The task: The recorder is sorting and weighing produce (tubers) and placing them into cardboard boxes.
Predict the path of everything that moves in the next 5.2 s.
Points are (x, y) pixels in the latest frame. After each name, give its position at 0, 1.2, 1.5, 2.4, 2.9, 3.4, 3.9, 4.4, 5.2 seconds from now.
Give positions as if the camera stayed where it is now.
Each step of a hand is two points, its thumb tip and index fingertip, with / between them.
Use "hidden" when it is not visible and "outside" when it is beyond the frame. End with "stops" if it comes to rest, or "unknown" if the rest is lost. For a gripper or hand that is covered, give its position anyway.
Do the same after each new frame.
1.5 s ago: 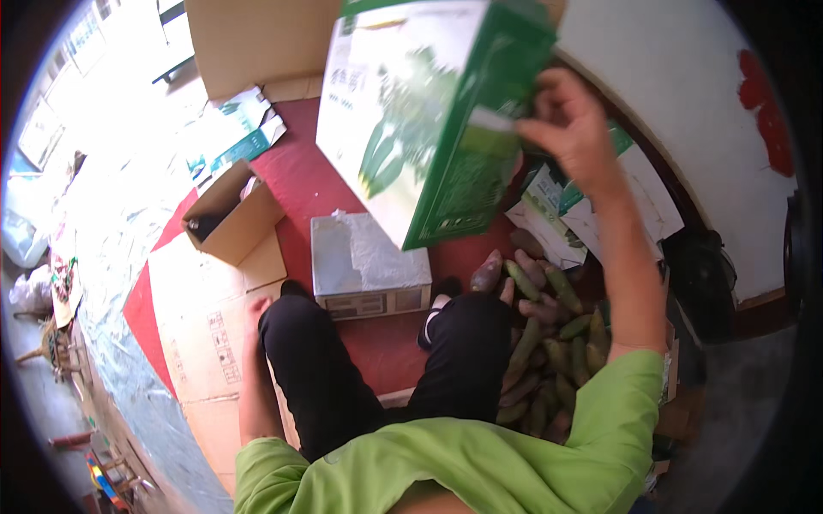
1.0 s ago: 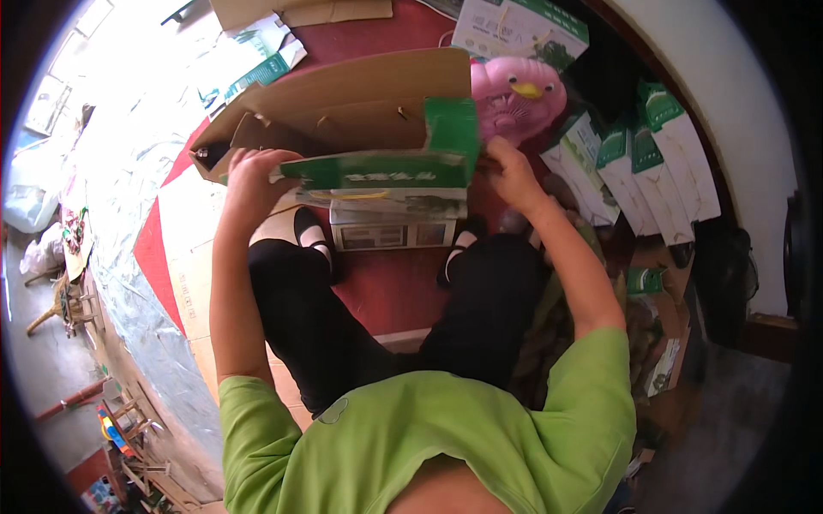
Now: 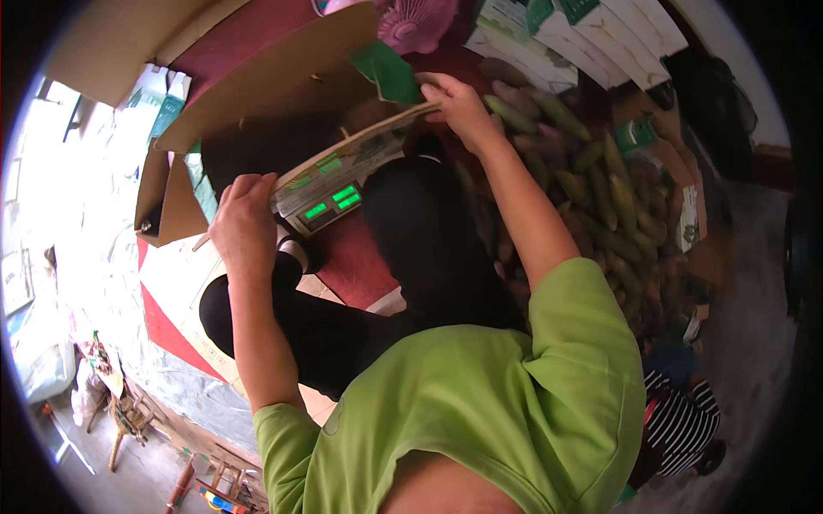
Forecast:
green and white cardboard produce box: (296, 135) (307, 127) (311, 127) (291, 132) (282, 138) (282, 137) (283, 137) (309, 124) (304, 123)
long yellow-green radish: hidden (449, 194) (450, 196) (466, 166) (480, 18) (249, 106) hidden hidden hidden
left hand: (259, 194)/(272, 178) (249, 189)/(253, 157) (257, 190)/(264, 166) (269, 199)/(281, 178) (272, 194)/(283, 178) (273, 191)/(282, 179) (268, 188)/(273, 176) (259, 184)/(261, 172) (258, 195)/(267, 178)
right hand: (423, 86)/(416, 78) (483, 211)/(485, 204) (455, 190)/(469, 181) (457, 177)/(474, 163) (519, 18)/outside (278, 122)/(247, 90) (255, 123)/(241, 93) (471, 192)/(473, 182) (524, 197)/(548, 194)

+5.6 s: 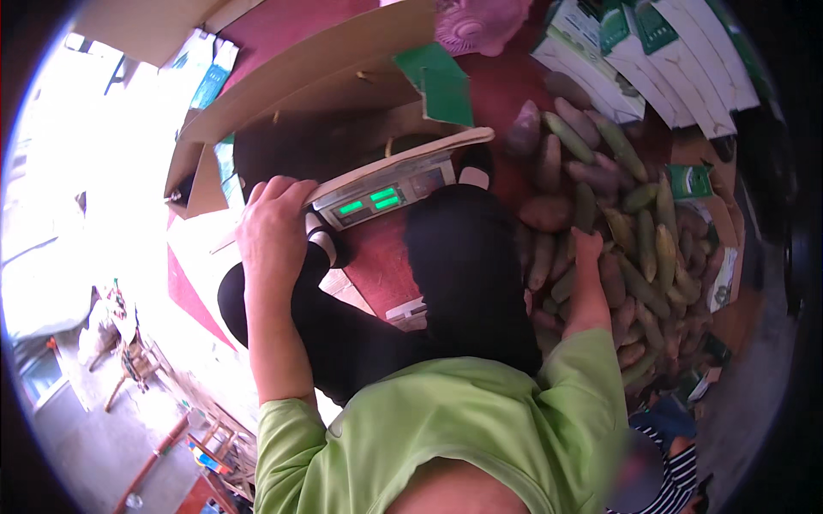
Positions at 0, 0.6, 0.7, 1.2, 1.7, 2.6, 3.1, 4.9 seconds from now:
green and white cardboard produce box: (328, 128) (330, 142) (326, 147) (318, 147) (327, 143) (353, 127) (359, 129) (305, 147)
thick green radish: (584, 208) (581, 99) (541, 59) (307, 159) hidden hidden hidden hidden
slender green radish: (582, 268) (582, 268) (582, 268) (582, 268) (582, 268) (582, 268) (589, 258) (270, 150)
left hand: (300, 204)/(313, 185) (311, 213)/(323, 193) (311, 218)/(320, 198) (311, 226)/(325, 198) (293, 207)/(312, 187) (291, 185)/(284, 174) (290, 189)/(297, 175) (311, 208)/(319, 197)
right hand: (573, 226)/(589, 230) (600, 154)/(606, 122) (584, 127)/(588, 75) (358, 146)/(345, 124) (325, 121)/(312, 82) (544, 278)/(546, 273) (558, 288)/(557, 283) (296, 135)/(260, 117)

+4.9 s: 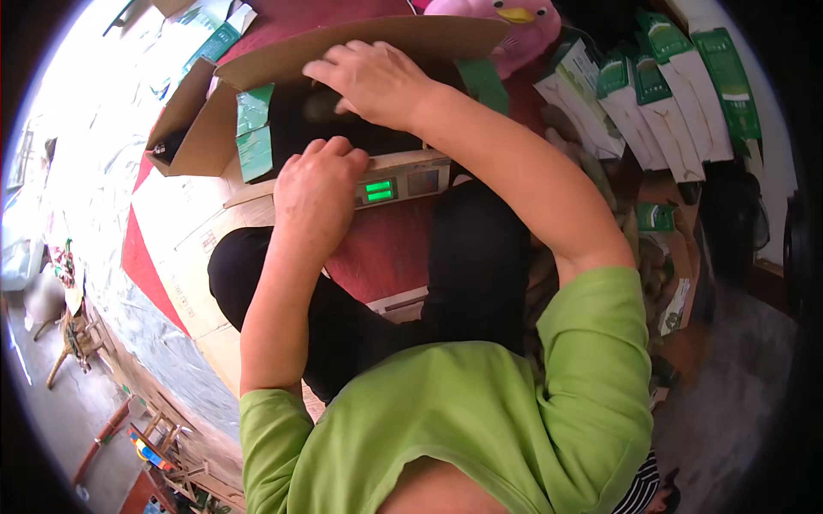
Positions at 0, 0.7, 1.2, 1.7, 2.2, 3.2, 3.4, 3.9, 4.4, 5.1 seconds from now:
green and white cardboard produce box: (360, 113) (417, 116) (416, 121) (426, 117) (390, 100) (377, 121) (391, 124) (407, 113) (409, 109) (408, 119)
tapered light green radish: (573, 343) (573, 343) (573, 343) (560, 350) (564, 314) (407, 120) hidden hidden hidden hidden
reddish-brown radish: (576, 294) (576, 294) (576, 294) (576, 294) (576, 294) (576, 294) (576, 294) (576, 294) (572, 286) (570, 270)
left hand: (350, 174)/(359, 166) (324, 141)/(329, 127) (320, 136)/(321, 125) (327, 147)/(336, 139) (349, 150)/(353, 145) (350, 146)/(355, 138) (336, 140)/(345, 126) (318, 131)/(317, 120) (315, 133)/(317, 121) (321, 146)/(329, 135)
right hand: (344, 100)/(316, 71) (494, 279)/(498, 271) (546, 317)/(556, 313) (543, 325)/(558, 318) (569, 313)/(588, 301) (510, 68)/(517, 52) (577, 133)/(578, 121) (511, 288)/(515, 283) (567, 302)/(587, 289) (561, 276)/(565, 269)

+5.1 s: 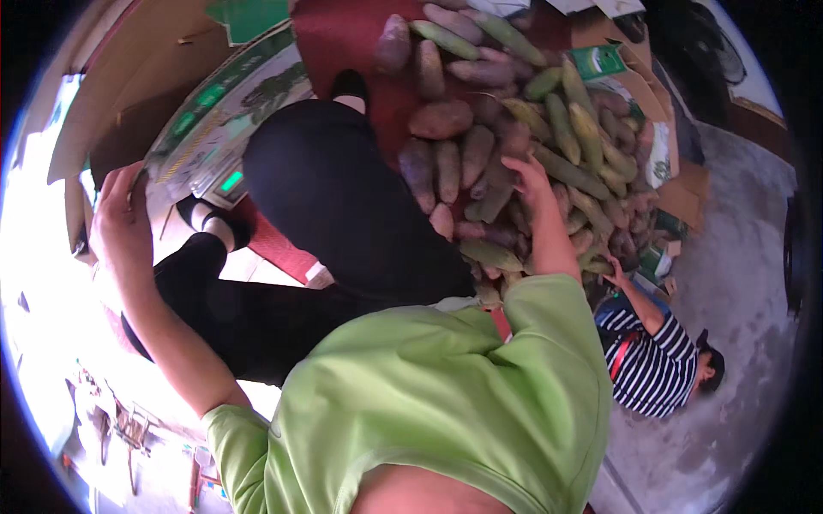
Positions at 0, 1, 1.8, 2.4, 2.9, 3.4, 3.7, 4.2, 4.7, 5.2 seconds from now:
green and white cardboard produce box: (180, 103) (150, 113) (181, 106) (181, 106) (181, 106) (181, 106) (181, 106) (137, 125) (153, 121) (161, 118)
reddish-brown radish: (514, 148) (161, 44) hidden hidden hidden hidden hidden hidden hidden hidden
large olive-green radish: (496, 193) (496, 193) (496, 193) (511, 190) (520, 186) (500, 118) outside (141, 28) (144, 117) (203, 128)
left hand: (134, 181)/(136, 166) (159, 193)/(165, 166) (136, 171)/(134, 141) (474, 386)/(485, 386) (439, 393)/(411, 372) (412, 478)/(377, 429) (281, 252)/(270, 228) (200, 189)/(190, 167) (210, 196)/(192, 166) (210, 192)/(194, 169)
right hand: (504, 158)/(511, 149) (166, 73)/(150, 14) (435, 42)/(439, 22) (507, 189)/(520, 190) (500, 182)/(511, 192) (488, 141)/(500, 133) (481, 18)/outside (127, 26)/(133, 3) (176, 98)/(153, 69) (213, 90)/(201, 89)

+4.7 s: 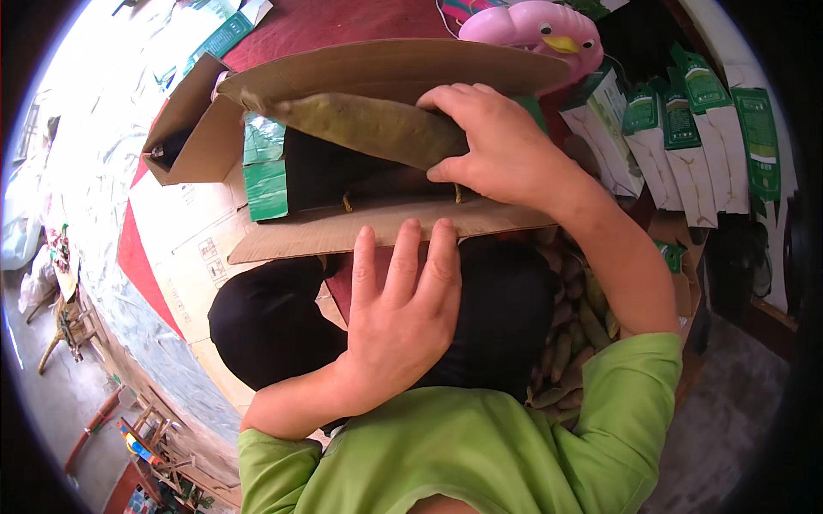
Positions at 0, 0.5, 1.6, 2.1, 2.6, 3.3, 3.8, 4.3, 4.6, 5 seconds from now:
green and white cardboard produce box: (392, 154) (389, 151) (390, 148) (400, 137) (400, 137) (400, 137) (400, 137) (400, 137) (393, 143) (378, 149)
large olive-green radish: (360, 126) (380, 170) (388, 160) (388, 160) (388, 160) (388, 160) (388, 160) (388, 160) (388, 160) hidden
long green radish with a yellow patch: (605, 345) (605, 345) (605, 345) (605, 345) (605, 345) (604, 348) (597, 326) (638, 262) (658, 180) (419, 171)
left hand: (439, 286)/(438, 251) (442, 284)/(439, 255) (448, 279)/(448, 253) (428, 255)/(443, 231) (456, 241)/(478, 221) (452, 244)/(479, 224) (471, 280)/(493, 263) (478, 307)/(498, 281) (476, 299)/(494, 275) (469, 300)/(491, 273)
right hand: (439, 162)/(430, 108) (440, 163)/(424, 148) (383, 124)/(423, 121) (620, 198)/(605, 183) (501, 321)/(505, 316) (593, 344)/(603, 346) (590, 323)/(600, 327) (657, 291)/(673, 276) (734, 249)/(752, 190) (437, 147)/(427, 117)

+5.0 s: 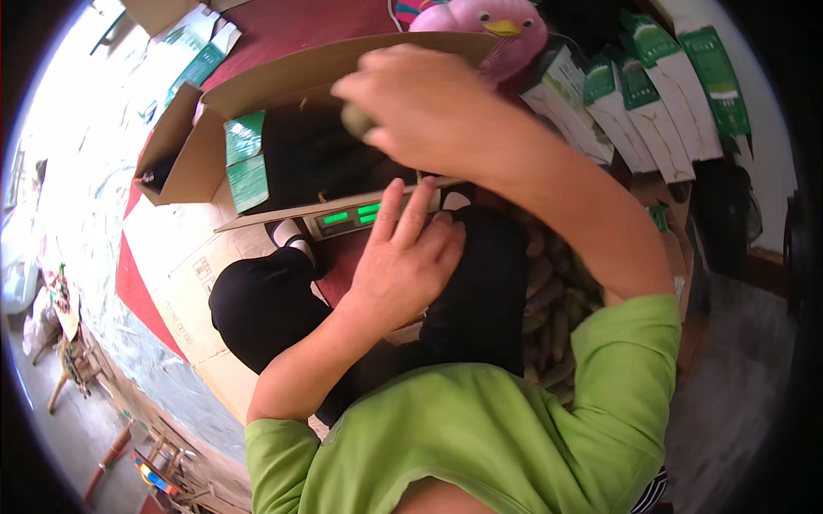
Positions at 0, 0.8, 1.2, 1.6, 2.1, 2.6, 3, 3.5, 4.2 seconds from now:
green and white cardboard produce box: (347, 141) (366, 134) (366, 134) (366, 134) (366, 134) (366, 134) (366, 134) (366, 134) (359, 131)
pale green radish: (609, 341) (609, 341) (609, 341) (609, 341) (602, 332) (587, 330) (605, 340) (602, 333) (624, 120)
left hand: (441, 257)/(457, 229) (424, 232)/(436, 223) (404, 259)/(402, 256) (408, 301)/(407, 276) (421, 280)/(428, 243) (423, 307)/(427, 289) (437, 301)/(439, 287) (448, 301)/(446, 283) (363, 230)/(354, 202)
right hand: (386, 116)/(375, 95) (492, 265)/(494, 259) (493, 307)/(493, 302) (547, 314)/(549, 312) (587, 332)/(588, 336) (578, 315)/(576, 316) (601, 331)/(595, 333) (594, 327)/(588, 325) (617, 202)/(621, 158)

